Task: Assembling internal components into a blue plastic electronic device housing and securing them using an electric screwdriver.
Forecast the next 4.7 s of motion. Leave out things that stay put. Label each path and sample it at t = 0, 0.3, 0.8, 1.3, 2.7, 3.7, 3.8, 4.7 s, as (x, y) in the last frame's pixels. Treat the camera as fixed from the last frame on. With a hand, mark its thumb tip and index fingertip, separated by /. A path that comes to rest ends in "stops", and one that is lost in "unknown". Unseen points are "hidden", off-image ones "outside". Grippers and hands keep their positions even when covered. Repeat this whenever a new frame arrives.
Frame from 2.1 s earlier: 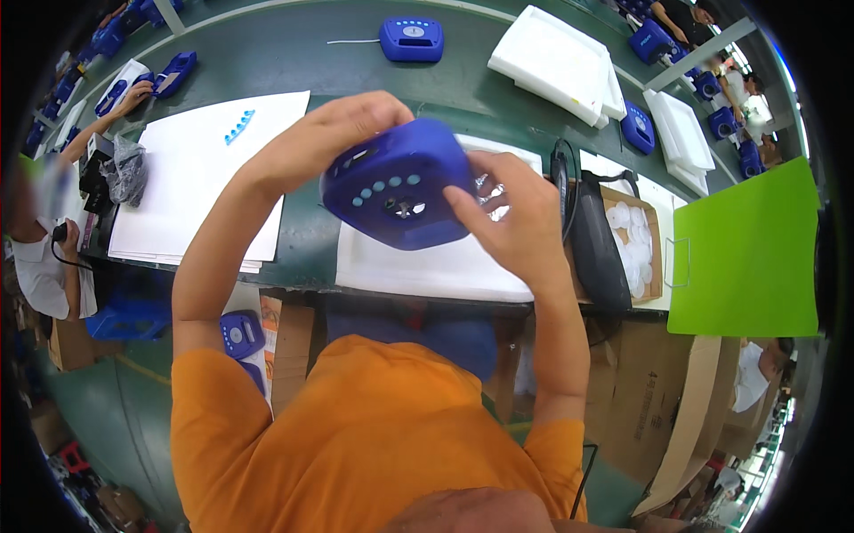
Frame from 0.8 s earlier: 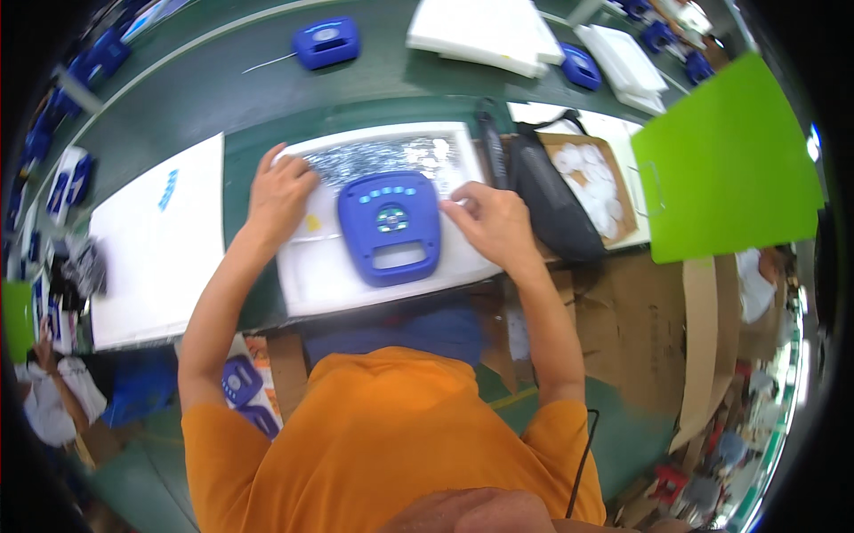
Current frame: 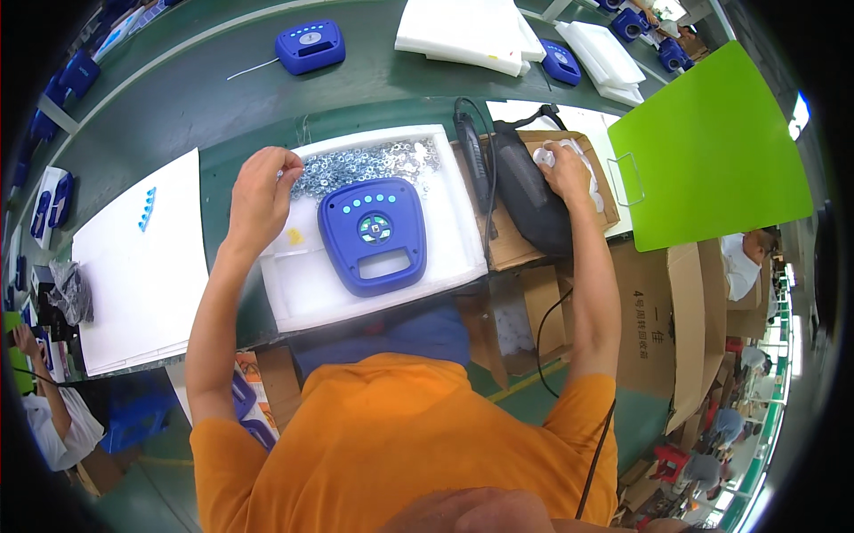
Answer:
translucent white plastic disc: (544, 157) (555, 152) (387, 227) stops
small metal nut: (296, 169) (314, 176) (340, 192) (341, 192) hidden hidden hidden hidden
left hand: (294, 172)/(293, 172) (313, 177)/(313, 176) (335, 198)/(336, 194) (336, 198)/(337, 193) (339, 200)/(339, 197) (356, 215)/(355, 209) (359, 217)/(358, 212) (371, 239)/(376, 231)
right hand: (539, 164)/(546, 147) (546, 159)/(556, 142) (389, 243)/(382, 208) (389, 238)/(386, 208) (430, 166)/(435, 161) (399, 226)/(396, 221) (400, 232)/(393, 223) (417, 233)/(414, 225)

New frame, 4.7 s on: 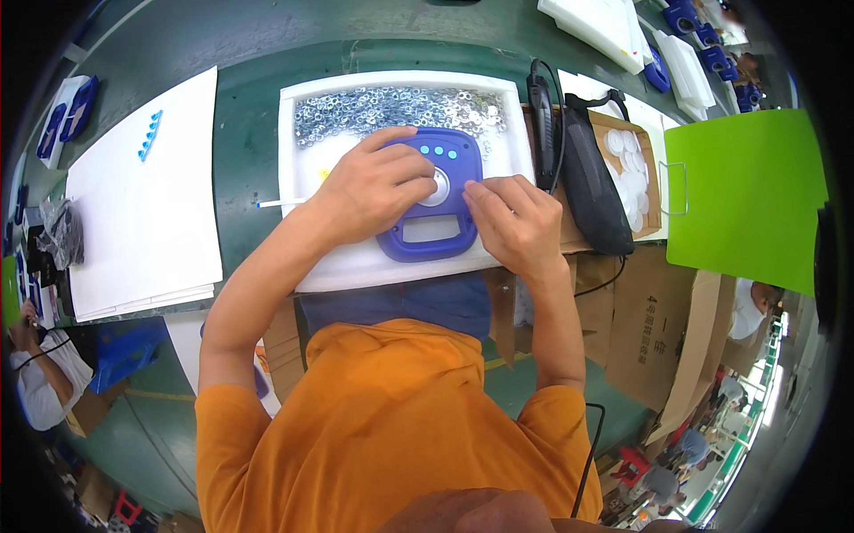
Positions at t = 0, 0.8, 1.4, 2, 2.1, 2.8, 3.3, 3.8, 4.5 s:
black electric screwdriver: (542, 129) (542, 129) (542, 129) (542, 129) (542, 129) (544, 129) (622, 134) (572, 198) (487, 152)
left hand: (418, 194)/(427, 187) (395, 199)/(415, 188) (392, 197)/(415, 184) (390, 197)/(417, 184) (389, 197)/(416, 186) (392, 202)/(409, 195) (394, 193)/(409, 188) (396, 195)/(411, 192) (404, 198)/(411, 194)
right hand: (472, 197)/(473, 188) (426, 245)/(434, 207) (422, 242)/(434, 204) (422, 241)/(432, 207) (422, 240)/(432, 206) (535, 128)/(561, 114) (615, 123)/(618, 125) (570, 170)/(588, 143) (437, 146)/(476, 118)

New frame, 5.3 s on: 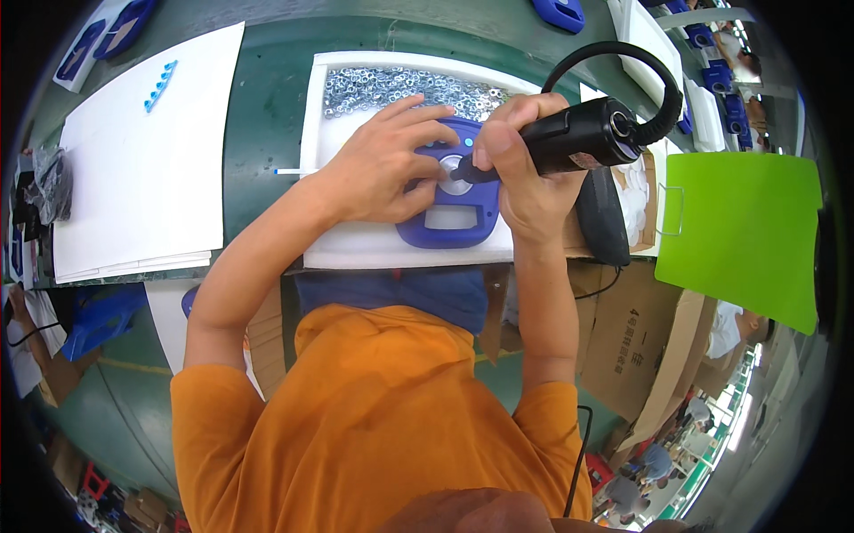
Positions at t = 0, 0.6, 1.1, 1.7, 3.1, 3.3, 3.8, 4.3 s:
blue plastic device housing: (451, 183) (451, 183) (451, 183) (451, 183) (453, 180) (471, 177) (471, 163) outside
translucent white plastic disc: (454, 175) (454, 175) (454, 175) (454, 175) (465, 173) (477, 159) (472, 141) outside
black electric screwdriver: (550, 144) (567, 145) (555, 149) (592, 154) (582, 154) stops
small metal nut: hidden hidden hidden hidden (461, 171) (471, 155) (463, 136) outside
left hand: (426, 182)/(432, 179) (427, 181)/(432, 179) (426, 181)/(432, 178) (421, 180)/(432, 177) (423, 245)/(426, 220) (441, 239)/(428, 209) (428, 207)/(421, 188) (422, 9)/outside
right hand: (476, 129)/(498, 128) (502, 137)/(528, 112) (475, 157)/(502, 133) (544, 153)/(553, 115) (623, 422)/(593, 400) (618, 506)/(593, 480) (600, 461)/(580, 451) (447, 155)/(467, 177)

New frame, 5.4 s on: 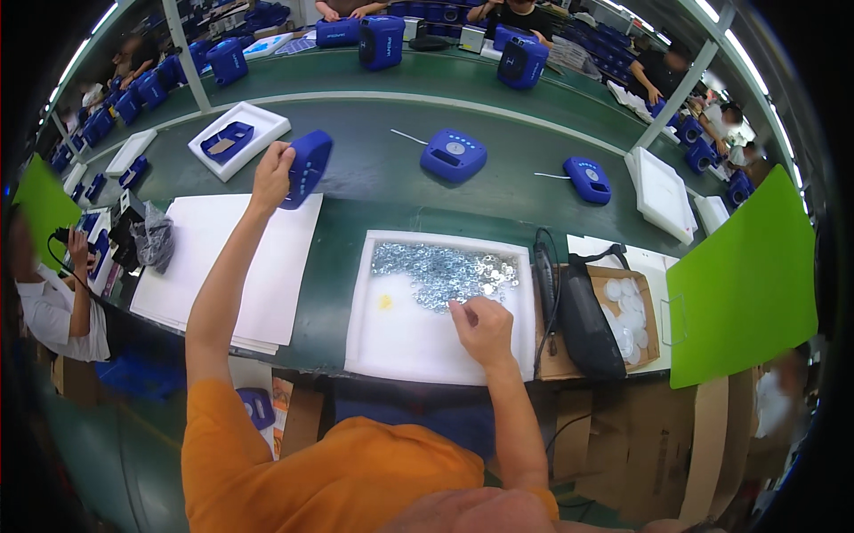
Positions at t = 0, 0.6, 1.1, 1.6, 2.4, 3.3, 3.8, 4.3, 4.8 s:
blue plastic device housing: (306, 168) (395, 290) (452, 305) (443, 320) stops
translucent white plastic disc: hidden hidden hidden hidden hidden (569, 274) (451, 314) stops
left hand: (288, 150)/(291, 152) (398, 251)/(395, 263) (382, 279)/(389, 286) (382, 273)/(385, 269) (389, 263)/(391, 264) (425, 272)/(423, 269) (434, 285)/(432, 278) stops
right hand: (450, 304)/(463, 316) (436, 302)/(441, 263) (492, 301)/(495, 302) (481, 315)/(497, 323) (544, 282)/(549, 283) (569, 291)/(574, 287) (466, 335)/(462, 327) (510, 292)/(511, 285) (512, 279)/(511, 275)

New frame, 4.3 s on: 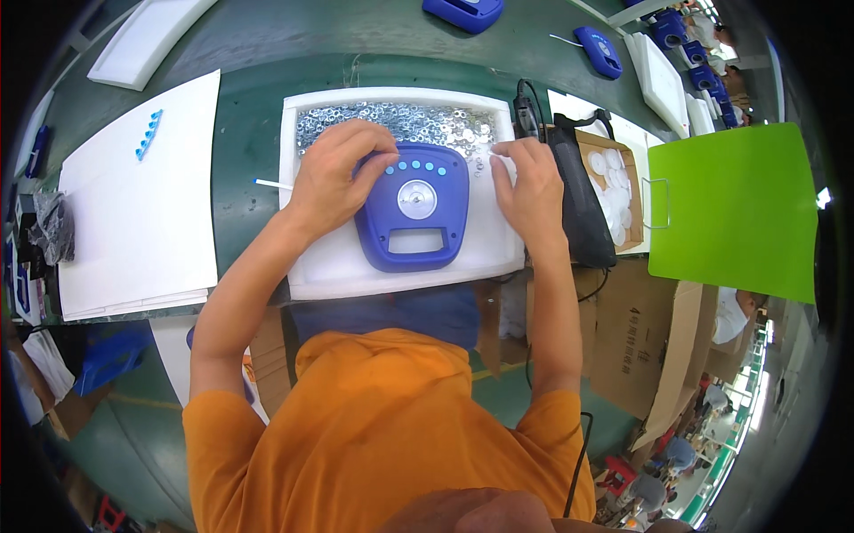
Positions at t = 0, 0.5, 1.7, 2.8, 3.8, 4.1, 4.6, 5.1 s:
small metal nut: (396, 155) (396, 154) hidden (418, 198) stops
left hand: (390, 157)/(387, 152) (392, 157)/(389, 152) (404, 182)/(404, 174) (399, 218)/(402, 209) (407, 233)/(411, 189) (406, 231)/(408, 194) stops
right hand: (492, 163)/(493, 154) (488, 144)/(487, 139) (433, 208)/(431, 204) (440, 219)/(442, 202) (418, 256)/(445, 241) (408, 265)/(441, 252) stops

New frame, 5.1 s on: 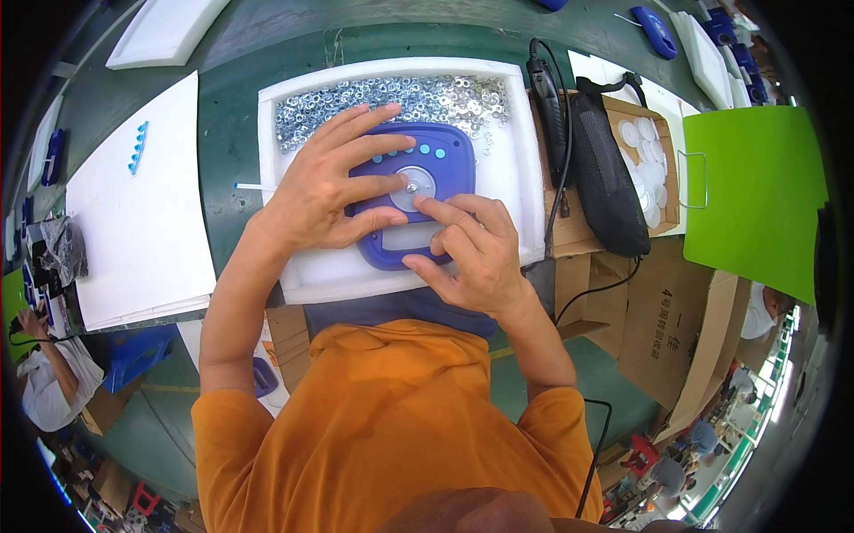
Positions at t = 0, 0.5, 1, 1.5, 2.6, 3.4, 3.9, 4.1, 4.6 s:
black electric screwdriver: (548, 120) (548, 120) (554, 109) (661, 150) (475, 164) (466, 159) (483, 154) (591, 127) (569, 124)
left hand: (399, 220)/(398, 183) (399, 218)/(395, 192) (405, 213)/(398, 197) (372, 190)/(395, 184) (382, 185)/(406, 189) (388, 183)/(404, 185) (387, 183)/(403, 186) (387, 181)/(401, 183) (374, 180)/(392, 182)
right hand: (411, 259)/(445, 250) (419, 248)/(447, 236) (545, 123)/(570, 108) (661, 132)/(666, 122) (409, 145)/(465, 111) (398, 148)/(444, 120) (414, 153)/(456, 112) (639, 111)/(605, 59) (548, 100)/(578, 104)

